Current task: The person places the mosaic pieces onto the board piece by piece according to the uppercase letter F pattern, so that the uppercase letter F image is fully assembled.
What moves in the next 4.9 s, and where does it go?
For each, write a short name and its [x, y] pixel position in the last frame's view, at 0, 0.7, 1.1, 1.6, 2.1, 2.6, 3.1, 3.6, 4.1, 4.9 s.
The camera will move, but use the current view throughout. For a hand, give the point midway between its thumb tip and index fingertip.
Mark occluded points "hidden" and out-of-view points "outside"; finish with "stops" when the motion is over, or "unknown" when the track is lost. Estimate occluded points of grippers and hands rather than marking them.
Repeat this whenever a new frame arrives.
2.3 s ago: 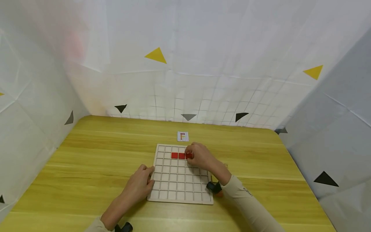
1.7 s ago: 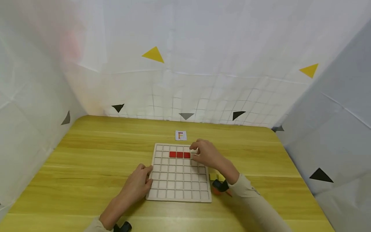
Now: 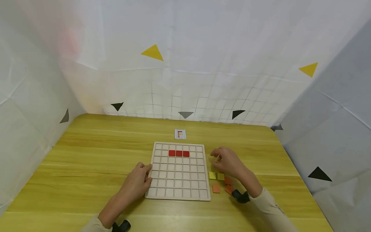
orange square mosaic tile: hidden hidden [223, 168] [222, 167] [223, 167] [219, 164] [215, 162] [209, 162] [203, 161] [196, 161]
right hand: [216, 160] [222, 165] [223, 168] [223, 169] [223, 169] [220, 166] [215, 164] [209, 163] [203, 161] [195, 162]

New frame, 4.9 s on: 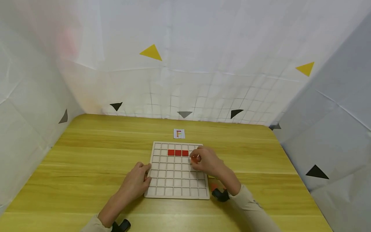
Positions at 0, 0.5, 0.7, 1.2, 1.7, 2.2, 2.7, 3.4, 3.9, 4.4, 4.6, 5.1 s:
orange square mosaic tile: [195, 160] [189, 161] [187, 161] [183, 160] [178, 160] [174, 158] [172, 159] stops
right hand: [194, 161] [189, 161] [187, 161] [183, 160] [178, 160] [175, 159] [172, 159] [171, 159] [172, 159] [174, 161] [176, 162] [182, 163]

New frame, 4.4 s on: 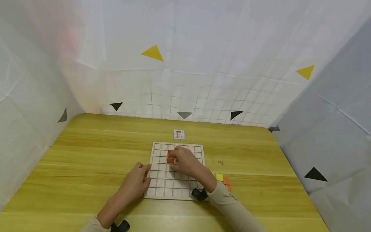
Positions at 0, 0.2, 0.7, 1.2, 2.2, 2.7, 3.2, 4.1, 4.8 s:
right hand: [174, 162] [176, 163] [182, 164] [187, 166] [203, 167] [211, 167] [218, 170] [227, 178] [229, 179]

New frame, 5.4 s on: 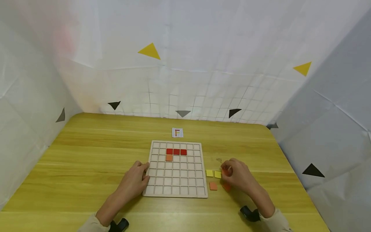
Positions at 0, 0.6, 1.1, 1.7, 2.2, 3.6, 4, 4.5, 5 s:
orange square mosaic tile: [225, 173] [217, 170] [209, 170] [200, 169] [195, 168] [180, 166] [176, 165] [173, 165] [171, 165]
right hand: [226, 172] [217, 170] [210, 170] [201, 169] [195, 169] [180, 167] [177, 166] [174, 166] [172, 166]

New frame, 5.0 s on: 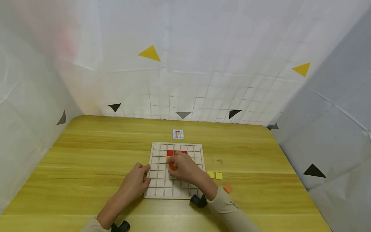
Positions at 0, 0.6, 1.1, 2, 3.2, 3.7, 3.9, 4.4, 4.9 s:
right hand: [172, 167] [170, 168] [171, 168] [181, 172] [200, 179] [205, 180] [208, 180] [214, 185] [216, 190]

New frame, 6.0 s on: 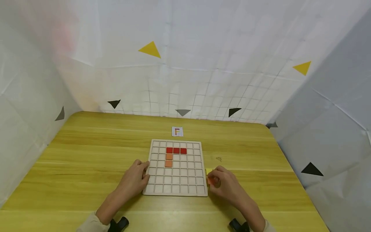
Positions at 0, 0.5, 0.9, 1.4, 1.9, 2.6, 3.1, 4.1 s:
orange square mosaic tile: [212, 182] [206, 180] [200, 179] [195, 177] [187, 175] [181, 174] [178, 174] [172, 172]
right hand: [214, 182] [208, 182] [202, 179] [195, 178] [188, 177] [182, 177] [179, 177] [172, 174]

